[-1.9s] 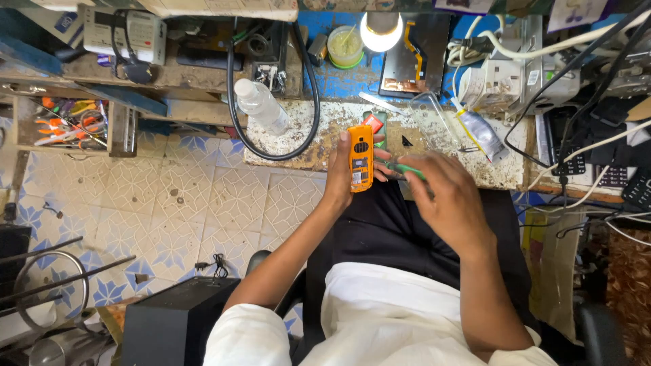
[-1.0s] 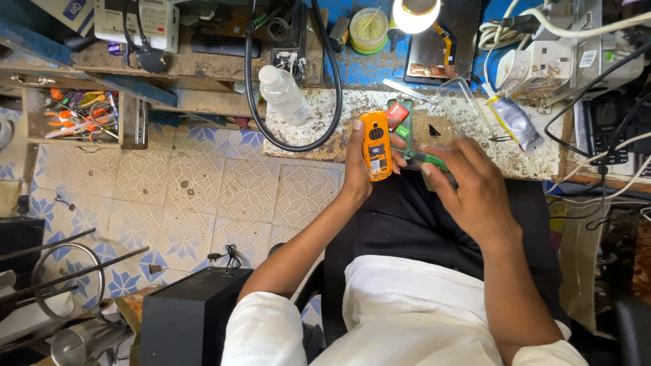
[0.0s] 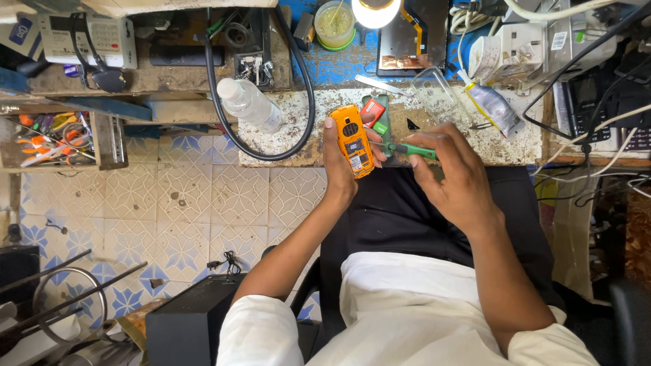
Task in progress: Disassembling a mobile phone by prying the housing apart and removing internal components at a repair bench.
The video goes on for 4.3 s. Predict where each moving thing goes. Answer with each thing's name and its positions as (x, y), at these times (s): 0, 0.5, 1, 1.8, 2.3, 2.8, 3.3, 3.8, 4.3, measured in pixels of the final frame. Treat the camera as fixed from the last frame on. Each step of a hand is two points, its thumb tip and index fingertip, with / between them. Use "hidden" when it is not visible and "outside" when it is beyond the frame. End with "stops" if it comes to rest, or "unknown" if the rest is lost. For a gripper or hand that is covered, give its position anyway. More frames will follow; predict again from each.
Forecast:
orange phone body: (353, 141) (355, 141) (356, 148) (367, 152) (377, 159) (377, 152) (375, 149) (373, 143) (364, 142)
green screwdriver: (412, 150) (413, 149) (430, 137) (426, 147) (425, 150) (416, 147) (420, 150) (425, 152) (411, 153)
left hand: (326, 122)/(373, 115) (328, 121)/(375, 115) (340, 119)/(372, 121) (347, 125)/(394, 118) (365, 136)/(399, 116) (373, 142)/(382, 111) (371, 140)/(379, 110) (374, 147)/(380, 114) (366, 144)/(372, 114)
right hand: (416, 154)/(409, 138) (423, 150)/(415, 139) (438, 138)/(434, 129) (444, 146)/(435, 143) (444, 150)/(434, 149) (430, 155)/(415, 142) (425, 157)/(419, 137) (430, 165)/(437, 136) (434, 155)/(429, 140)

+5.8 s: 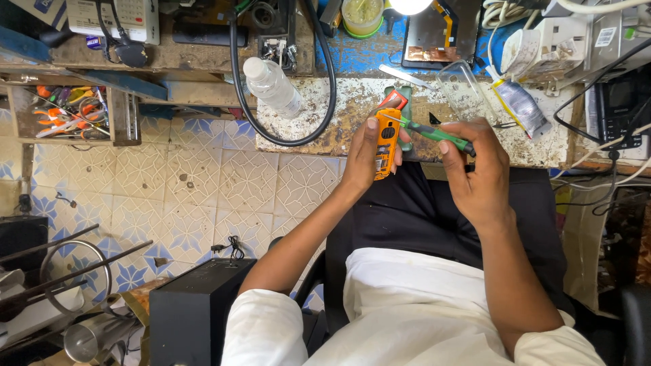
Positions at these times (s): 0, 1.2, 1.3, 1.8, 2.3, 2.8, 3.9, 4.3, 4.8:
green screwdriver: (432, 132) (455, 133) (457, 132) (450, 133) (446, 130) (442, 130) (446, 132) stops
left hand: (371, 122)/(399, 102) (376, 115)/(415, 119) (378, 113)/(415, 121) (388, 126)/(411, 111) (372, 118)/(406, 120) (372, 124)/(400, 129) (383, 126)/(408, 115) (381, 126)/(408, 131) (381, 124)/(407, 118)
right hand: (451, 137)/(444, 122) (475, 137)/(469, 132) (479, 138)/(475, 139) (465, 139)/(461, 133) (455, 141)/(447, 125) (455, 134)/(466, 129) (469, 134)/(467, 123) stops

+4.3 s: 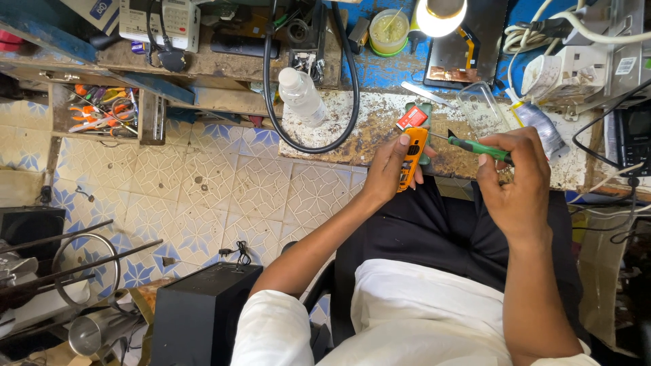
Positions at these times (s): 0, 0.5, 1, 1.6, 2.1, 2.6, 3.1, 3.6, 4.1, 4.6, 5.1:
orange phone body: (412, 158) (411, 157) (410, 157) (409, 157) (407, 156) (406, 157) (405, 156) (398, 148) (381, 146) (368, 158) (374, 154)
green screwdriver: (471, 146) (471, 147) (475, 141) (470, 141) (478, 141) (468, 147) (485, 135) (467, 125) stops
left hand: (405, 138)/(429, 145) (405, 136)/(428, 133) (402, 134)/(429, 138) (402, 131)/(428, 140) (402, 131)/(426, 143) (407, 132)/(432, 136) (400, 127)/(429, 134) (377, 126)/(414, 115) (362, 122)/(383, 126) (348, 128)/(366, 134) (367, 128)/(373, 137)
right hand: (490, 154)/(485, 142) (490, 149)/(485, 143) (489, 150)/(494, 127) (492, 147)/(489, 137) (496, 152)/(493, 143) (480, 155)/(471, 147) (496, 146)/(490, 138) (467, 155)/(459, 138) (429, 161)/(427, 153) (388, 182)/(383, 167) (399, 178)/(391, 157)

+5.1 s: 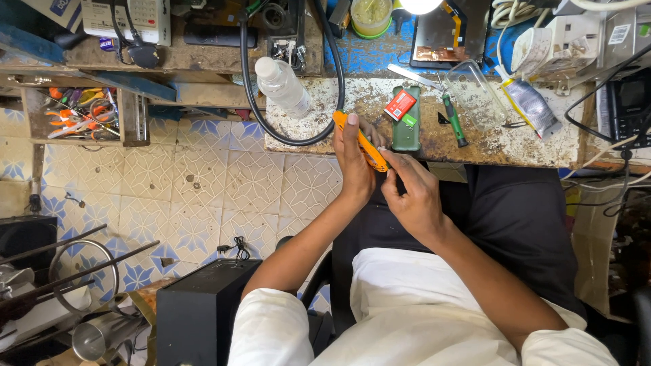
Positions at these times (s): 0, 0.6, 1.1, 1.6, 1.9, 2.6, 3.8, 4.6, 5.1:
orange phone body: (363, 143) (364, 148) (361, 146) (372, 145) (377, 131) (400, 142) (416, 145) (429, 151) (406, 143)
green front housing with white keypad: (365, 147) (368, 146) (365, 143) (382, 147) hidden hidden hidden hidden (436, 137)
left hand: (353, 116)/(360, 125) (339, 124)/(359, 129) (337, 126)/(354, 130) (350, 122)/(366, 129) (403, 132)/(385, 117) (426, 152)/(409, 113) (436, 162)/(430, 139) (437, 175)/(436, 132) (420, 145)/(409, 106)
right hand: (390, 167)/(381, 145) (402, 157)/(383, 152) (387, 165)/(376, 150) (406, 156)/(389, 141) (412, 149)/(400, 133) (433, 137)/(418, 128) (439, 148)/(434, 110) (458, 141)/(441, 120) (439, 141)/(454, 97)

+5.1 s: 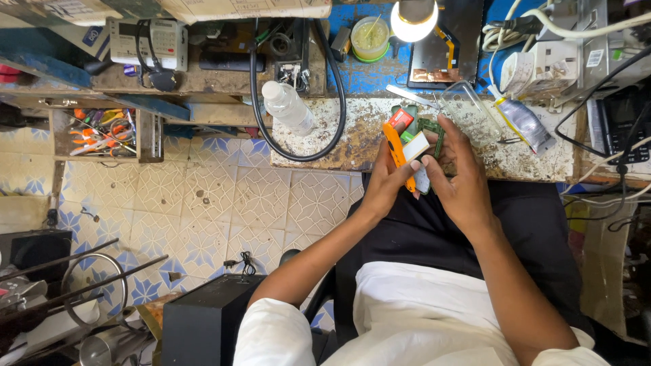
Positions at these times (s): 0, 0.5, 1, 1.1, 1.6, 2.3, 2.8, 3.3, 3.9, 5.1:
orange phone body: (401, 159) (403, 150) (397, 152) (395, 150) (386, 143) (365, 133) (375, 135) (371, 133) (361, 132) (359, 130)
green front housing with white keypad: (427, 153) (426, 149) (450, 139) (459, 135) (463, 132) (440, 141) (445, 132) (438, 129) (430, 124) (417, 131)
left hand: (414, 160)/(404, 124) (403, 161)/(408, 136) (393, 154)/(421, 127) (391, 153)/(421, 126) (379, 143)/(408, 130) (360, 137)/(380, 144) (373, 136)/(391, 145) (369, 135)/(388, 141) (356, 137)/(372, 135) (360, 137)/(372, 137)
right hand: (431, 156)/(443, 116) (422, 161)/(442, 112) (448, 150)/(488, 105) (459, 144)/(499, 103) (477, 137)/(486, 106) (445, 142)/(447, 123) (425, 169)/(433, 136) (417, 164)/(422, 138) (404, 163)/(404, 139) (495, 183)/(496, 159)

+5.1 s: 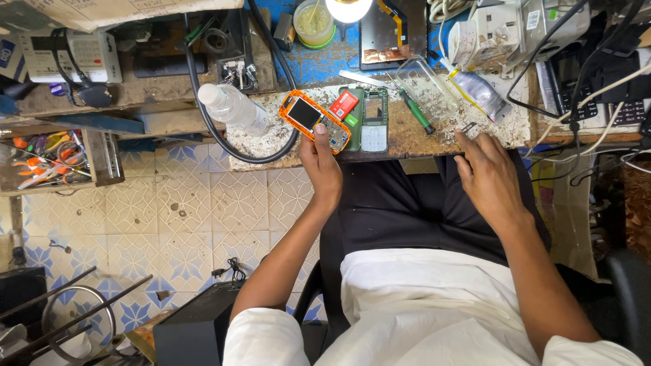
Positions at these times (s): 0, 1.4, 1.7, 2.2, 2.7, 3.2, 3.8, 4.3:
orange phone body: (314, 122) (331, 125) (327, 127) (342, 127) (343, 131) (349, 129) (339, 122) (341, 123)
small metal prying blade: (471, 129) (401, 163) (362, 129) (376, 146) stops
left hand: (316, 130)/(330, 127) (339, 133)/(348, 133) (337, 131)/(348, 128) (347, 139)/(355, 130) (345, 140)/(361, 137) (347, 138)/(366, 140) (326, 134)/(362, 135) (338, 136)/(363, 131)
right hand: (459, 157)/(457, 133) (408, 158)/(402, 152) (369, 125)/(356, 118) (382, 139)/(372, 134) (386, 143)/(375, 143) stops

